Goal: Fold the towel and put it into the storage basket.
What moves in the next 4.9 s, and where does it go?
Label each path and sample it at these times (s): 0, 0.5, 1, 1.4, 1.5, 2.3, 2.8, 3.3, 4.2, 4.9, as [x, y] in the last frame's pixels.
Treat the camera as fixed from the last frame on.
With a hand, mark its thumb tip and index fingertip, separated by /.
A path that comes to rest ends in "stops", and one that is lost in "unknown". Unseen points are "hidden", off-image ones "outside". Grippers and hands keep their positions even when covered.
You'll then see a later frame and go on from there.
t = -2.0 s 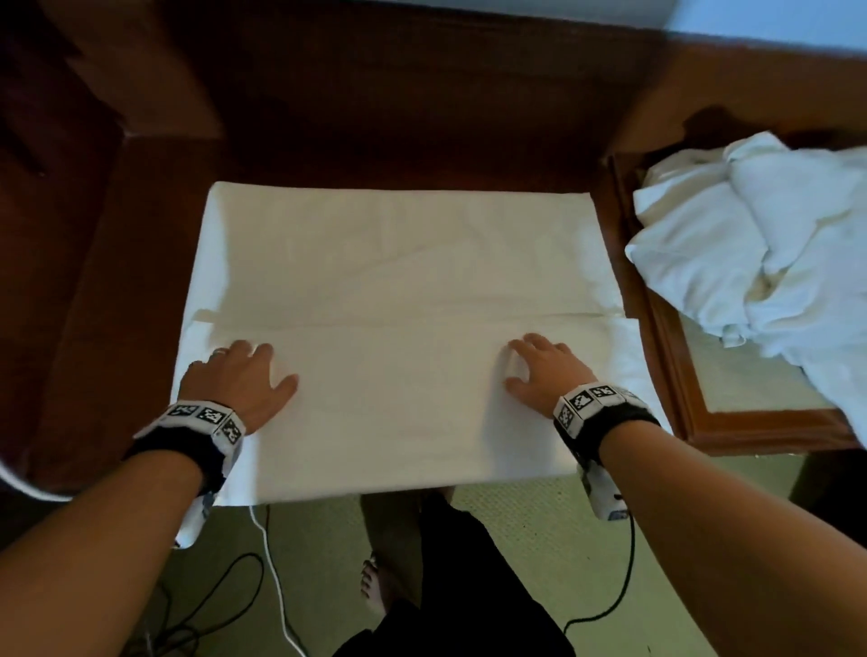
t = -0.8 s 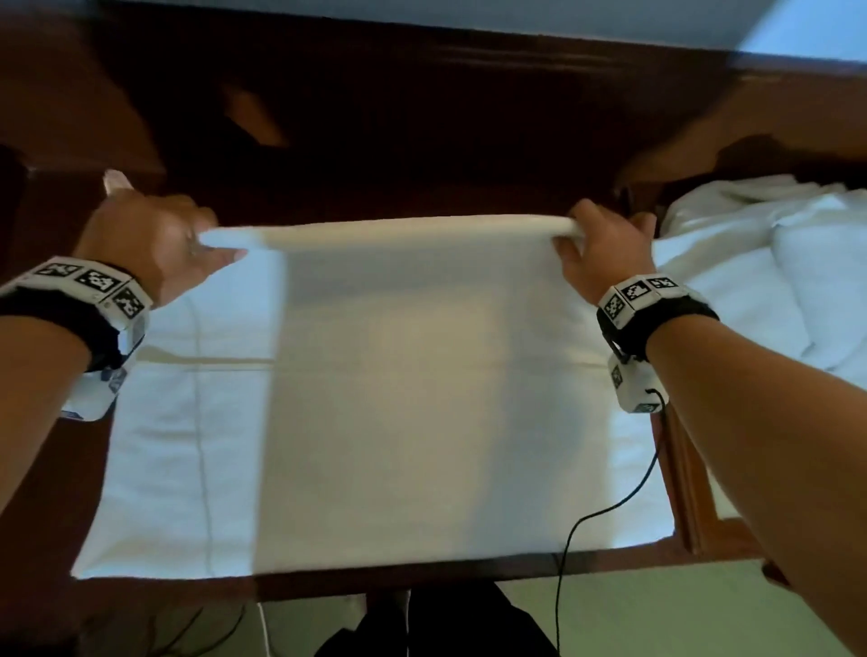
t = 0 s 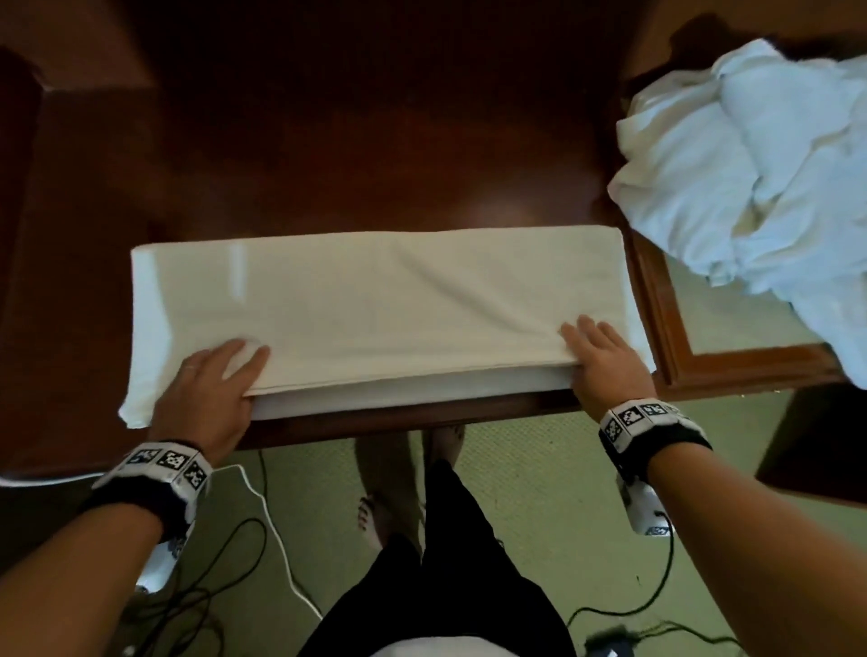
white towel with gold hotel lettering: [386, 318] [388, 319] [377, 322] [368, 325] [368, 326] [395, 319] [513, 219] [473, 268] [470, 279] [466, 298]
left hand: [233, 414]/[259, 357] [145, 441]/[190, 377] [269, 380]/[250, 326] [375, 373]/[350, 318] [391, 368]/[360, 315] [409, 349]/[363, 313] [398, 373]/[383, 358] [358, 350]/[372, 305] [369, 361]/[371, 336] [446, 253]/[450, 211]
right hand: [588, 378]/[566, 331] [523, 396]/[496, 363] [398, 376]/[411, 317] [446, 347]/[456, 301] [515, 345]/[524, 297] [592, 286]/[598, 280] [645, 34]/[652, 3] [452, 399]/[445, 359] [477, 421]/[485, 412] [507, 270]/[526, 239]

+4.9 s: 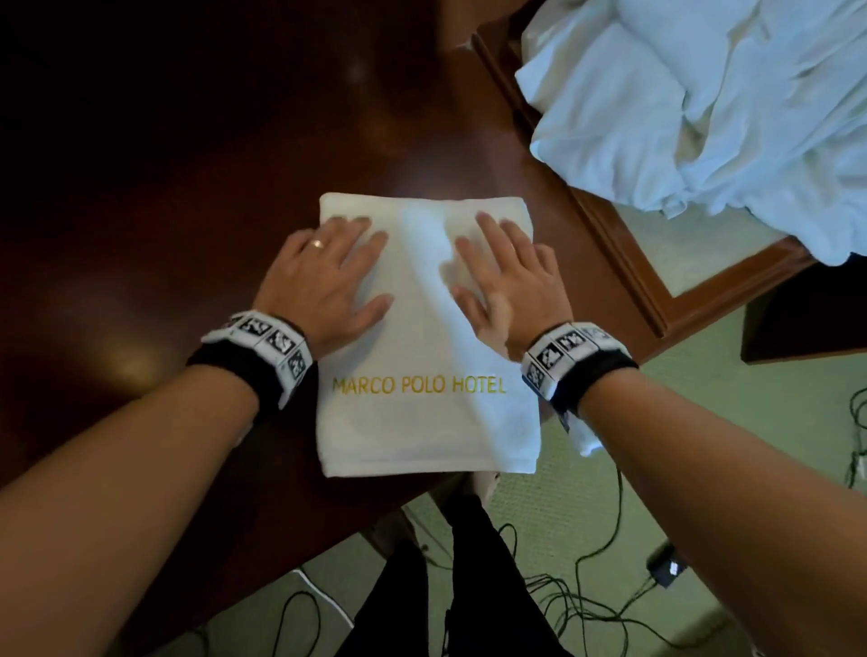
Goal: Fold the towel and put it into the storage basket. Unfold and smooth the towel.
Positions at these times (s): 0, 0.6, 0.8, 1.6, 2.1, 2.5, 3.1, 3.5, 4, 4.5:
white towel with gold hotel lettering: [427, 335] [430, 335] [428, 345] hidden hidden outside outside outside outside outside
left hand: [387, 298]/[373, 243] [357, 356]/[333, 305] [373, 367]/[328, 368] outside outside outside outside outside outside outside
right hand: [460, 290]/[467, 245] [496, 351]/[514, 310] [487, 363]/[525, 356] outside outside outside outside outside outside outside

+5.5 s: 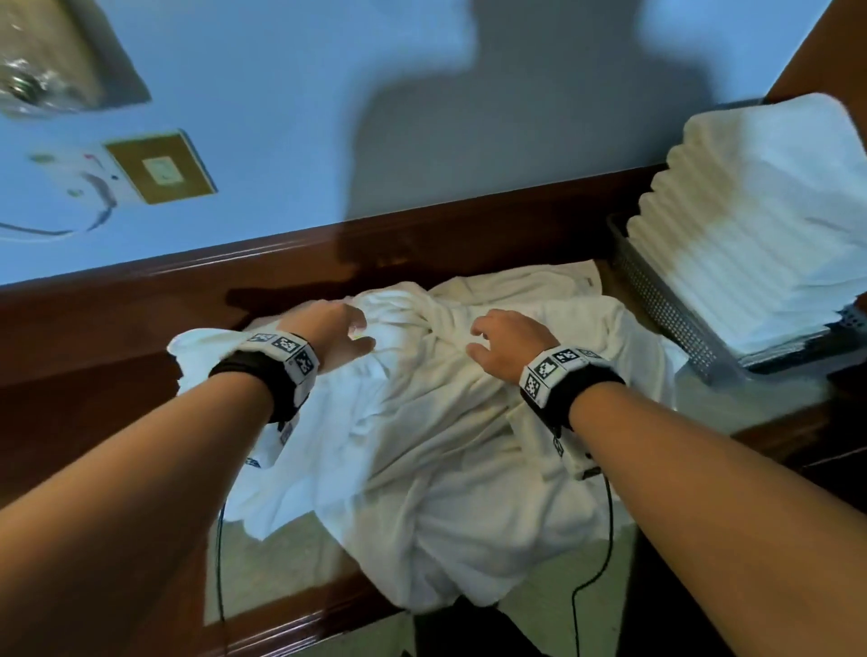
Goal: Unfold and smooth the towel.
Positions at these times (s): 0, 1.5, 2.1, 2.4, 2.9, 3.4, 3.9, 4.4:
white towel with gold hotel lettering: [427, 406] outside hidden hidden hidden outside outside hidden
left hand: [372, 339]/[363, 328] outside unknown
right hand: [467, 342]/[473, 332] outside unknown

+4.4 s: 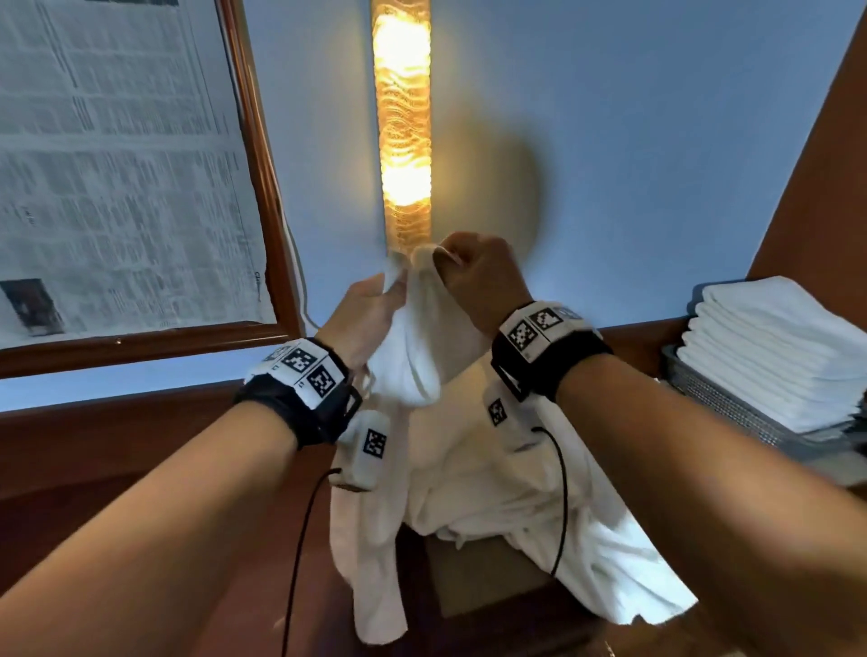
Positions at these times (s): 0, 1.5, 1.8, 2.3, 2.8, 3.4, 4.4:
white towel with gold hotel lettering: [427, 413] outside outside outside outside outside outside
left hand: [417, 276]/[424, 302] outside outside outside outside unknown
right hand: [429, 258]/[440, 281] [179, 643]/[152, 643] outside [256, 500]/[259, 520] [158, 370]/[155, 373] unknown

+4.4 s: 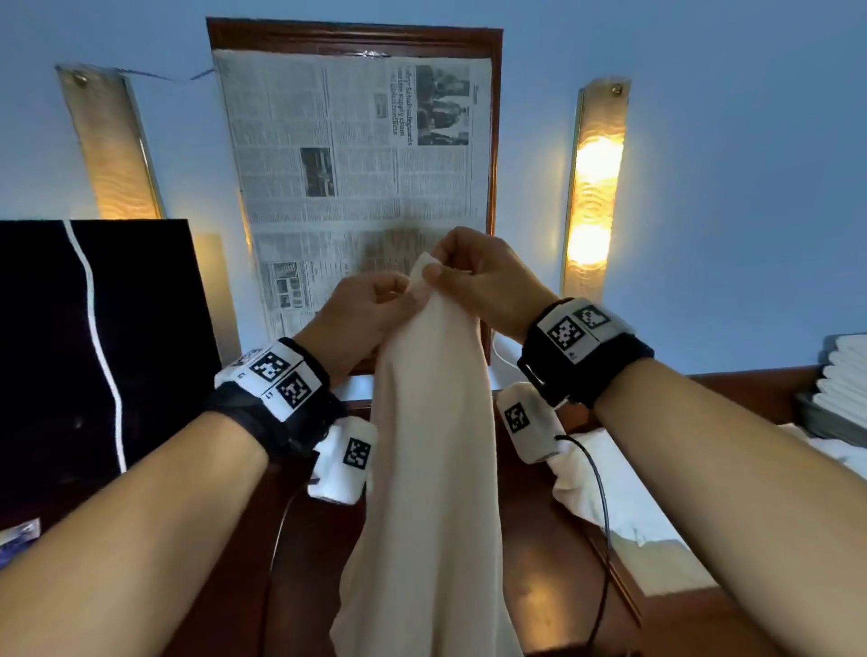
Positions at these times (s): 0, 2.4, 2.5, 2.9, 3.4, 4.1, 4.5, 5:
white towel with gold hotel lettering: [431, 474] [364, 593] [396, 635] [406, 630] [532, 545] [623, 502] [624, 482] [630, 496]
right hand: [423, 267]/[435, 271] outside outside [439, 443]/[458, 462] [523, 309]/[517, 322] [621, 247]/[615, 262] [637, 216]/[628, 232] [682, 222]/[676, 244]

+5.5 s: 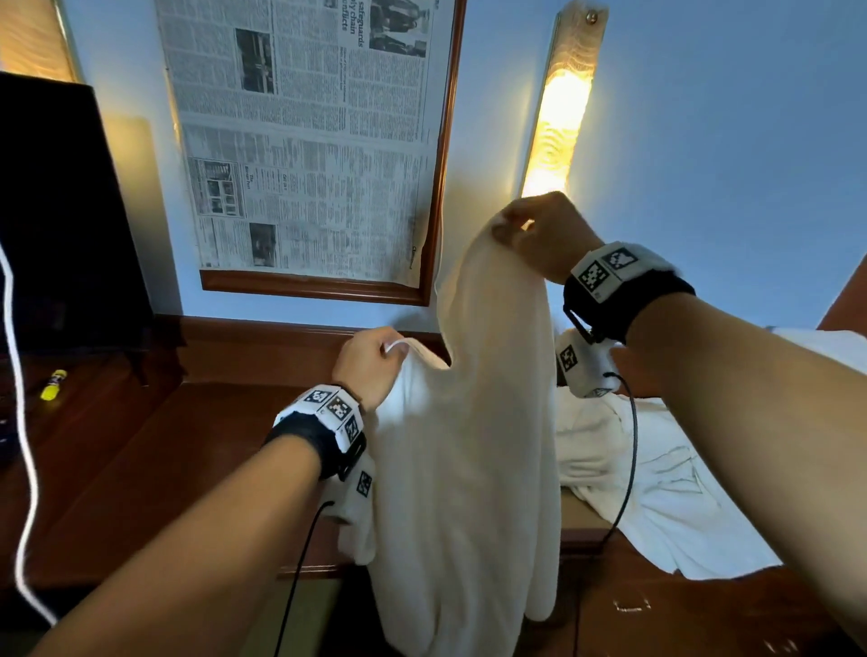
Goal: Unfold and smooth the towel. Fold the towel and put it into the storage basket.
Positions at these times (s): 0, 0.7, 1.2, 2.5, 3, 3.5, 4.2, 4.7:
white towel with gold hotel lettering: [467, 447] [297, 436] [309, 422] [233, 553] [292, 482] [325, 441] [323, 460] [319, 468]
left hand: [402, 345]/[406, 357] [270, 423]/[260, 433] [156, 361]/[141, 355] outside unknown
right hand: [497, 222]/[495, 229] [351, 241]/[354, 246] [438, 254]/[441, 256] [505, 462]/[508, 466] unknown

